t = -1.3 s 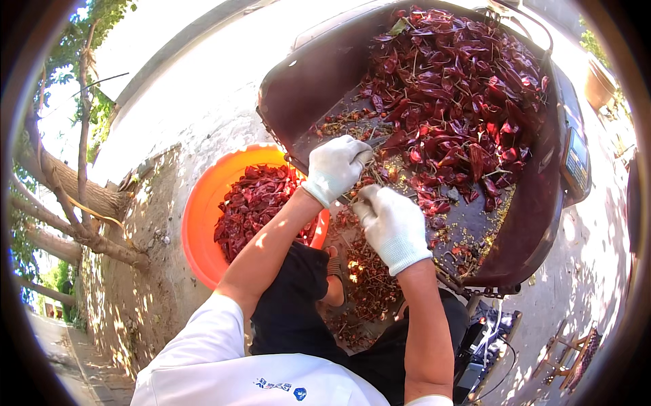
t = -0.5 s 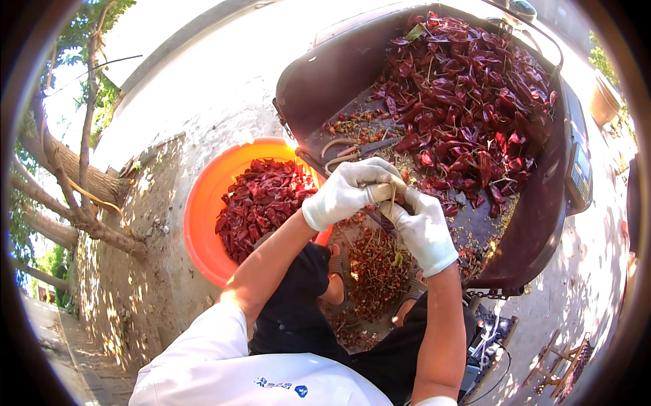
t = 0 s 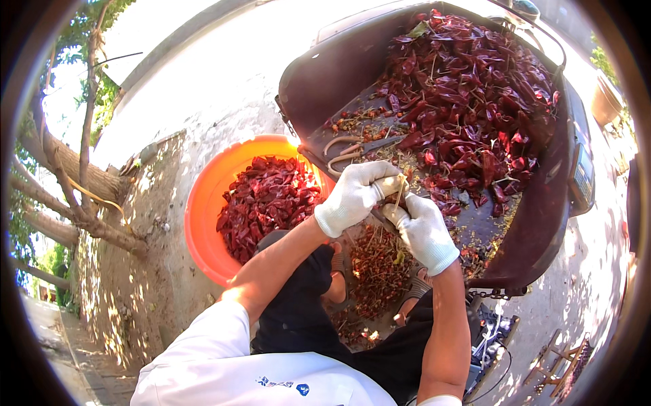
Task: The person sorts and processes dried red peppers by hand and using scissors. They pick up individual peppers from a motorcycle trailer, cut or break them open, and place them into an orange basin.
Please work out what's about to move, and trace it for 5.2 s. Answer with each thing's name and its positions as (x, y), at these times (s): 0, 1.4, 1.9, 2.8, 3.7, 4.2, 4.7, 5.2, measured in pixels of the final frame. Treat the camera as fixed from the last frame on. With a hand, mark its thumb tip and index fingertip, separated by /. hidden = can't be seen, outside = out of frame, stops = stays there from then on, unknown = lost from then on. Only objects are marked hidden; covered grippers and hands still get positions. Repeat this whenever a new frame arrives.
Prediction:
handful of dried red pepper pieces: (400, 198) hidden (420, 181) hidden (425, 201) (403, 223) (393, 240) (409, 231)
left hand: (397, 183)/(400, 183) (428, 198)/(427, 191) (429, 186)/(430, 179) (427, 193)/(419, 186) (434, 181)/(431, 180) (442, 197)/(439, 190) (461, 226)/(460, 214) (453, 222)/(455, 211)
right hand: (385, 208)/(389, 202) (353, 226)/(349, 239) (357, 236)/(356, 239) (359, 246)/(361, 249) (412, 204)/(409, 204) (383, 226)/(382, 219) (366, 251)/(369, 247) (384, 239)/(385, 235)

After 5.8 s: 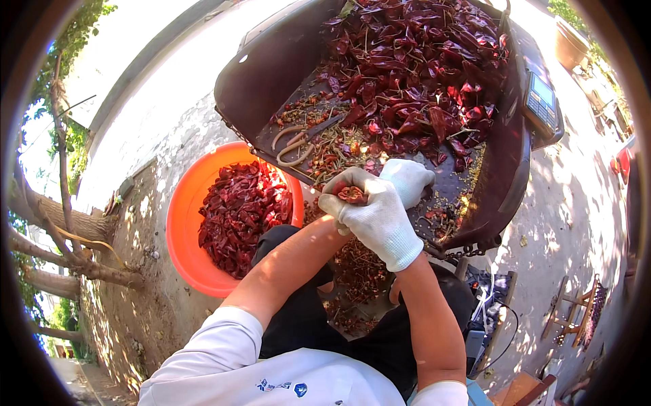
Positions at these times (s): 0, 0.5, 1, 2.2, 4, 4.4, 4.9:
handful of dried red pepper pieces: (351, 195) (402, 172) (449, 172) (447, 172) (411, 182) (411, 180) (450, 168)
left hand: (422, 193)/(426, 184) (370, 131)/(369, 121) (370, 147)/(371, 140) (372, 173)/(373, 167) (377, 145)/(376, 140) (365, 134)/(370, 130) (341, 157)/(341, 155)
right hand: (322, 201)/(332, 196) (419, 149)/(404, 155) (467, 151)/(448, 150) (464, 152)/(449, 150) (431, 155)/(408, 159) (432, 156)/(408, 156) (474, 149)/(451, 145)

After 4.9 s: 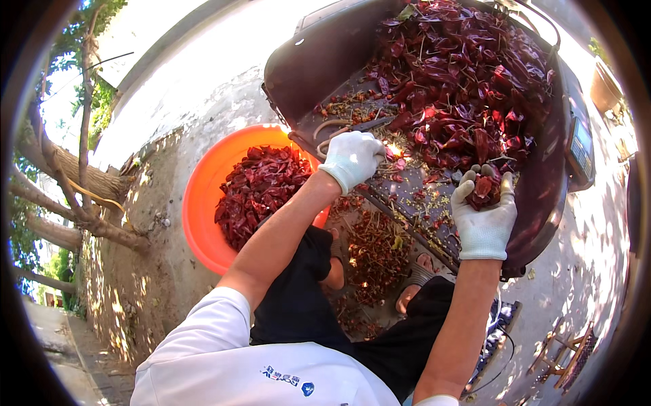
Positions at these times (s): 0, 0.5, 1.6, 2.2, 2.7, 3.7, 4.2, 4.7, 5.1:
handful of dried red pepper pieces: (485, 190) (474, 190) (433, 190) (450, 191) (444, 190) (421, 182) (279, 145) hidden hidden
left hand: (379, 158)/(379, 156) (393, 163)/(389, 160) (407, 156)/(414, 145) (388, 145)/(391, 142) (413, 156)/(416, 150) (421, 199)/(425, 171) (284, 151)/(277, 133) (422, 232)/(438, 206) (406, 182)/(416, 164)
right hand: (510, 175)/(490, 168) (499, 169)/(478, 166) (457, 170)/(433, 169) (476, 173)/(453, 169) (473, 171)/(448, 168) (446, 160)/(417, 158) (364, 177)/(343, 184) (289, 295)/(287, 302) (299, 269)/(292, 279)

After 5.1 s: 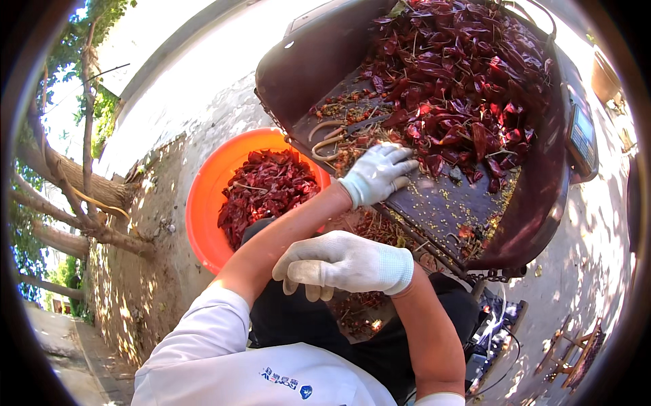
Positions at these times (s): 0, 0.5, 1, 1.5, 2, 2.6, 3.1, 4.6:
scissors with tan handles: (344, 131) (326, 134) (318, 134) stops
bunch of dried red peppers: hidden hidden hidden hidden hidden (399, 173) (412, 168) (407, 187)
left hand: (406, 181)/(415, 163) (406, 142)/(411, 126) (432, 152)/(431, 150) (421, 180)/(420, 171) (424, 168)/(422, 165) (394, 150)/(391, 143) (405, 164)/(408, 155) (371, 143)/(383, 146)
right hand: (289, 271)/(285, 281) (297, 259)/(290, 263) (333, 238)/(321, 246) (425, 191)/(427, 171) (428, 186)/(430, 178) (466, 159)/(451, 164) (437, 169)/(435, 173) (407, 182)/(398, 185)

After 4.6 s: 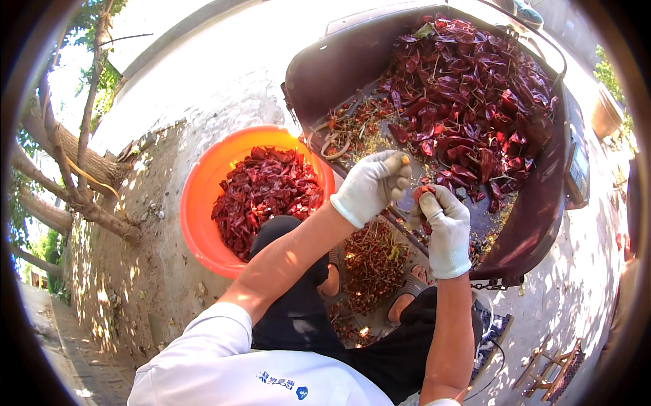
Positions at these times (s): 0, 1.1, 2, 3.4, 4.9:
bunch of dried red peppers: (423, 199) hidden (439, 199) (422, 206) (444, 183)
left hand: (394, 154)/(405, 158) (410, 155)/(410, 146) (428, 195)/(434, 182) (428, 186)/(426, 189) (434, 169)/(435, 166)
right hand: (424, 194)/(415, 196) (426, 191)/(420, 188) (434, 197)/(438, 186) (422, 210)/(424, 210) (436, 194)/(453, 166)

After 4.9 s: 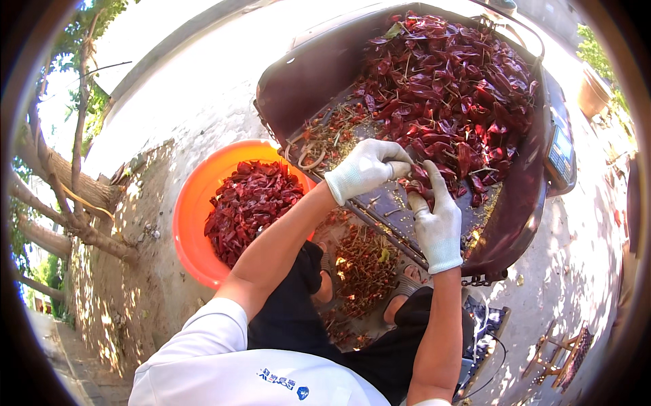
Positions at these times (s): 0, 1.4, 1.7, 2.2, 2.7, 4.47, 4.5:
bunch of dried red peppers: (418, 183) (412, 188) (417, 190) (415, 192) (385, 204) (427, 184) (425, 184)
left hand: (407, 171)/(409, 167) (395, 156)/(403, 165) (402, 157)/(407, 163) (408, 169)/(414, 170) (366, 125)/(370, 140) (404, 171)/(406, 161) (404, 173)/(406, 163)
right hand: (411, 194)/(426, 165) (417, 186)/(406, 183) (424, 187)/(412, 185) (423, 191)/(407, 193) (381, 209)/(387, 204) (429, 183)/(427, 184) (423, 184)/(422, 185)

